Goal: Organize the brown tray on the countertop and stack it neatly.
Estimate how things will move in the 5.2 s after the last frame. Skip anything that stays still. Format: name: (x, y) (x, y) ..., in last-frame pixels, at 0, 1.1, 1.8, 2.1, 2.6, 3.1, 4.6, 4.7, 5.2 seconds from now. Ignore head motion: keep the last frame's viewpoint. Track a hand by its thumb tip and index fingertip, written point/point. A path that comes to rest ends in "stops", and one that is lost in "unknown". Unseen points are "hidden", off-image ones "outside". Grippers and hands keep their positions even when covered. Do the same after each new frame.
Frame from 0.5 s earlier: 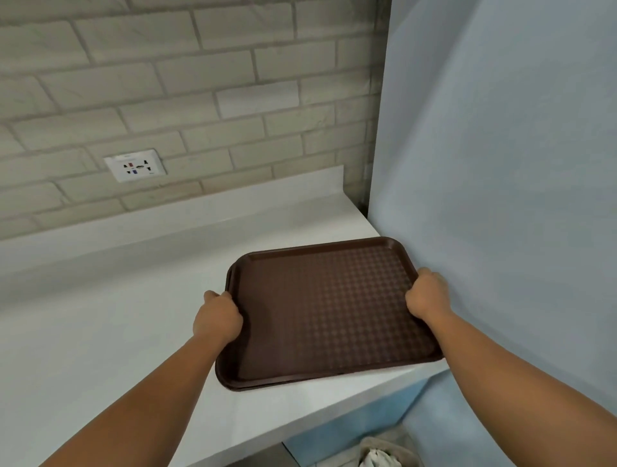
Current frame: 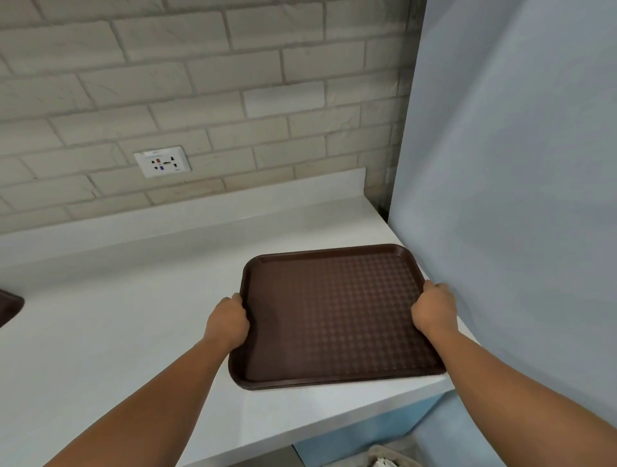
brown plastic tray: (335, 316) (172, 306) (172, 306) (172, 306) (172, 306) (172, 306) hidden hidden hidden
brown plastic tray: (9, 306) (9, 306) outside (17, 367) (19, 323) (100, 299) (340, 313) stops
left hand: (240, 307)/(240, 304) outside outside outside outside outside (227, 316)/(231, 317) (230, 314)/(233, 315) (237, 320)/(238, 313)
right hand: (425, 298)/(424, 293) outside/(11, 318) outside/(3, 300) outside/(22, 307) (19, 279)/(28, 296) (90, 273)/(75, 280) (436, 316)/(431, 321) (437, 312)/(432, 315) (434, 301)/(431, 299)

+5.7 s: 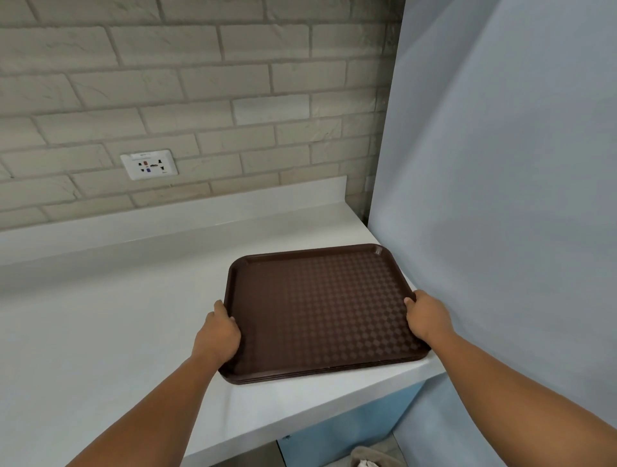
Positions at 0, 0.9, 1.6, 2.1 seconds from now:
brown plastic tray: (321, 312) (296, 273) (286, 243) (284, 240)
left hand: (228, 317)/(225, 312) (216, 286)/(215, 276) (218, 256)/(215, 246) (224, 253)/(210, 248)
right hand: (410, 296)/(410, 302) (379, 264)/(380, 266) (357, 231)/(361, 233) (349, 230)/(362, 228)

